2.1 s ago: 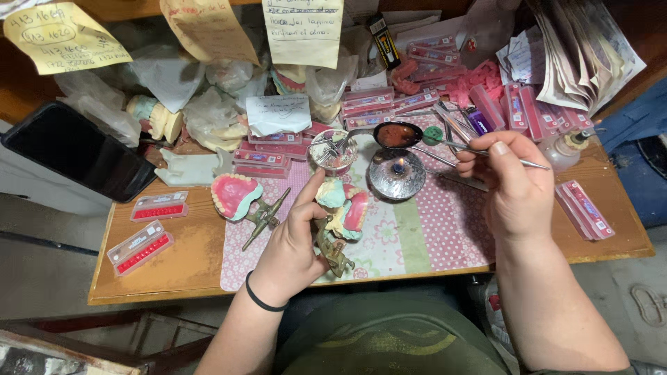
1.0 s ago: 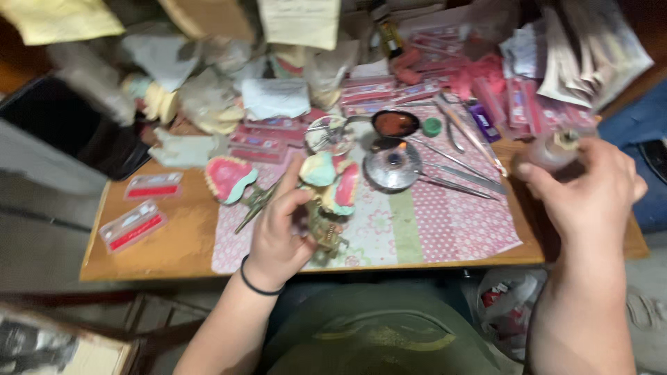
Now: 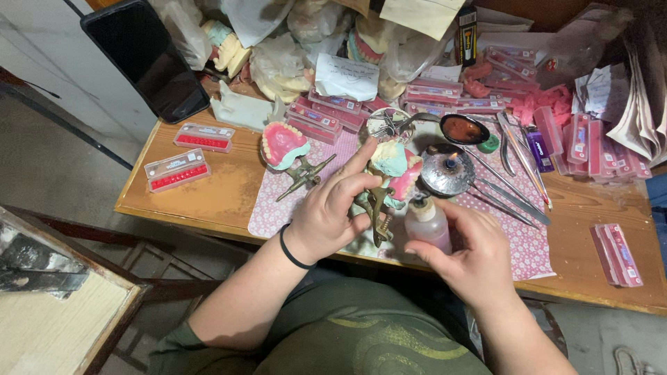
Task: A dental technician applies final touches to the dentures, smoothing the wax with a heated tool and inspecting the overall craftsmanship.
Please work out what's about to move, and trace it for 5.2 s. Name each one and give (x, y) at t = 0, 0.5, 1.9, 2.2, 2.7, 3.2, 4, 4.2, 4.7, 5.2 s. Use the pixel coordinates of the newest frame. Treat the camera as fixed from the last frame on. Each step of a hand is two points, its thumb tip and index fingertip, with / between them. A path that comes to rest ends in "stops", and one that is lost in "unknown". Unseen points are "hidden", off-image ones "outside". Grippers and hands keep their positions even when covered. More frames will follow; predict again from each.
plastic alcohol torch bottle: (427, 226) (476, 223) (584, 197) (584, 197) (584, 197) (584, 197) (584, 197) (596, 198) (444, 227) (416, 234)
lower denture cast on brass articulator frame: (388, 185) (393, 189) (223, 193) (224, 187) (281, 160) (276, 164) stops
upper denture cast on brass articulator arm: (291, 153) (291, 153) (291, 155) (312, 163) (401, 199) (447, 224) (419, 210) (397, 181) (391, 170) (387, 167)
left hand: (384, 230)/(380, 186) (379, 237)/(380, 186) (245, 221)/(193, 180) (249, 216)/(197, 178) (291, 189)/(249, 148) (322, 231)/(281, 188) (420, 270)/(410, 191) (405, 234)/(387, 158) (389, 214)/(376, 151) (390, 213)/(376, 148)
right hand: (408, 251)/(434, 206) (449, 242)/(492, 209) (308, 192)/(325, 180) (338, 186)/(353, 185) (439, 197)/(446, 187) (489, 204)/(489, 192) (644, 223)/(652, 240) (576, 217)/(640, 197) (435, 255)/(466, 214) (409, 258)/(430, 219)

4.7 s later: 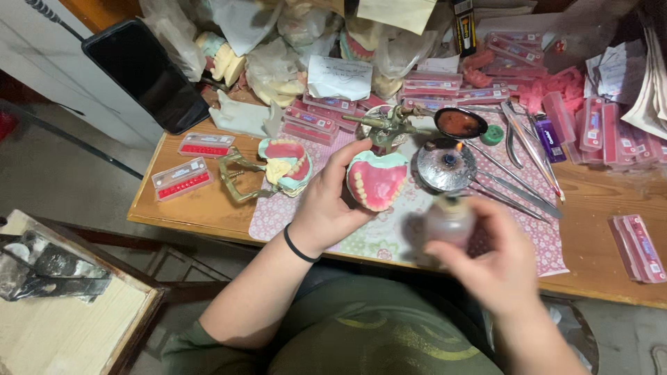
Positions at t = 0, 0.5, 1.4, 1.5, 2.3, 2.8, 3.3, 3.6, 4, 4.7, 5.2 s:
plastic alcohol torch bottle: (448, 223) (418, 230) (424, 223) (422, 226) (432, 207) (425, 213) (419, 214) (434, 213) (426, 209) (424, 219) (533, 206)
upper denture cast on brass articulator arm: (380, 168) (377, 165) (375, 163) (375, 163) (378, 167) (374, 167) (365, 165) (360, 161) (366, 160) stops
left hand: (381, 212)/(364, 149) (382, 211)/(364, 146) (382, 212)/(361, 144) (382, 213)/(361, 144) (387, 220)/(366, 146) (380, 222)/(358, 143) (371, 221)/(350, 146) (377, 219)/(349, 148) (374, 210)/(350, 155) (373, 208)/(357, 153) (374, 219)/(350, 147)
right hand: (432, 252)/(463, 209) (402, 256)/(423, 216) (408, 249)/(429, 206) (406, 253)/(427, 207) (415, 228)/(442, 194) (408, 235)/(435, 200) (402, 240)/(430, 201) (418, 239)/(450, 201) (405, 233)/(441, 194) (405, 239)/(437, 202) (510, 221)/(557, 199)

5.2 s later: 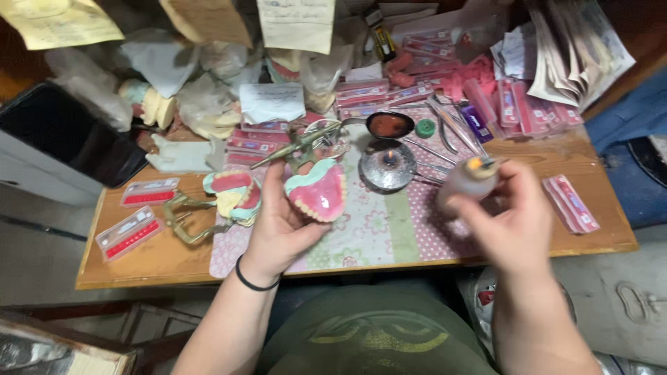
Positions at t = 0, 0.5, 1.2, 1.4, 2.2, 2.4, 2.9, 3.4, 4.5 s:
metal wax spatula: (435, 155) (435, 155) (441, 161) (439, 159) (442, 165) (442, 166) (445, 140) (443, 160) (408, 206)
plastic alcohol torch bottle: (467, 186) (530, 157) stops
upper denture cast on brass articulator arm: (313, 180) (319, 184) (322, 184) (326, 185) (330, 186) stops
left hand: (329, 232)/(290, 168) (332, 235)/(300, 182) (334, 228)/(309, 178) (331, 229)/(315, 177) (330, 232)/(311, 174) (331, 232)/(312, 175) (331, 232)/(316, 175) stops
right hand: (453, 205)/(486, 176) (522, 175)/(542, 153) (461, 196)/(457, 197) (462, 195)/(444, 181) (459, 170)/(439, 164) (460, 168)/(438, 163) (461, 138)/(448, 140) (464, 160)/(449, 161) (428, 215)/(414, 209)

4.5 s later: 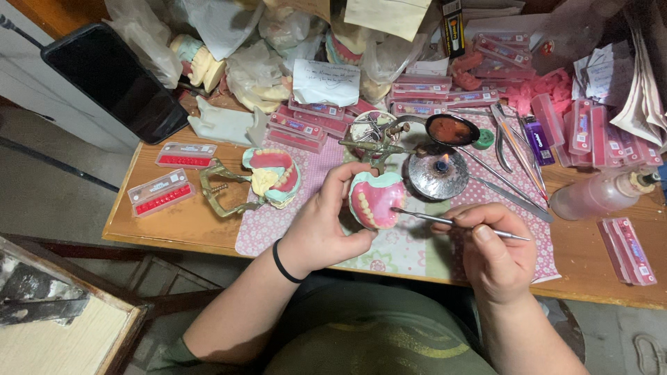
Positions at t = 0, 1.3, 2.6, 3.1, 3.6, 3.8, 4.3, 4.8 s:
metal wax spatula: (462, 224) (499, 190) (472, 224) (505, 216) (510, 183) (482, 221) (467, 235) (532, 173)
right hand: (479, 237)/(462, 227) (511, 190)/(497, 187) (467, 226)/(460, 229) (502, 217)/(497, 214) (521, 181)/(506, 179) (491, 225)/(470, 218) (468, 248)/(452, 234) (533, 174)/(527, 166)

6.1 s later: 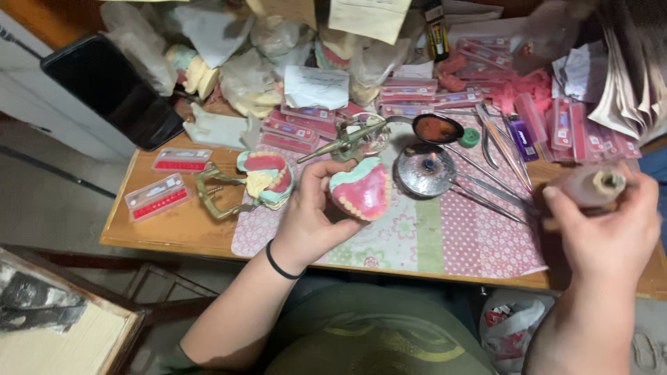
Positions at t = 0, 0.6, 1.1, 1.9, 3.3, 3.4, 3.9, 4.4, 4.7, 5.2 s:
plastic alcohol torch bottle: (587, 191) (413, 218) (431, 207) (424, 231) (441, 221) (440, 221) (419, 208) (411, 211) (403, 220) (399, 226)
upper denture cast on brass articulator arm: (357, 179) (368, 179) (368, 181) (361, 176) (341, 171) (344, 171) (355, 178) (349, 180) stops
left hand: (364, 226)/(344, 176) (362, 226)/(353, 176) (364, 228)/(353, 177) (366, 225)/(342, 174) (326, 184)/(303, 168) (330, 187)/(306, 150) (345, 207)/(336, 167) (350, 206)/(327, 179) (347, 206)/(324, 186) (346, 203)/(317, 185)
right hand: (553, 196)/(618, 181) (393, 250)/(423, 203) (406, 229)/(439, 192) (402, 255)/(436, 221) (420, 247)/(449, 209) (420, 248)/(450, 209) (393, 232)/(433, 195) (387, 236)/(424, 199) (381, 246)/(413, 211) (377, 246)/(408, 211)

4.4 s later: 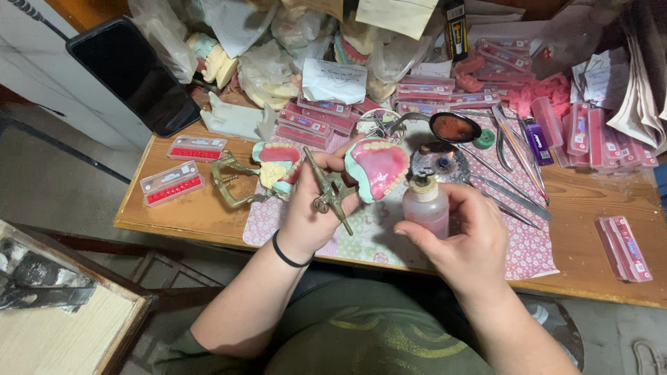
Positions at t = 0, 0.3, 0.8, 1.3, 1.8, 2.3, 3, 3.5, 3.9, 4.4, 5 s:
plastic alcohol torch bottle: (425, 208) (418, 217) (414, 223) (427, 214) (471, 212) (617, 184) (589, 188) stops
upper denture cast on brass articulator arm: (365, 175) (364, 173) (361, 171) (361, 170) (367, 174) (374, 188) stops
left hand: (365, 200)/(343, 173) (361, 201)/(340, 179) (359, 198)/(331, 179) (361, 199)/(334, 179) (361, 199)/(336, 179) (367, 216)/(346, 188) (373, 217)/(347, 187) stops
right hand: (400, 233)/(438, 197) (393, 242)/(427, 209) (389, 242)/(423, 208) (400, 230)/(441, 198) (442, 232)/(488, 198) (586, 196)/(625, 177) (580, 211)/(612, 238) (426, 231)/(446, 241) stops

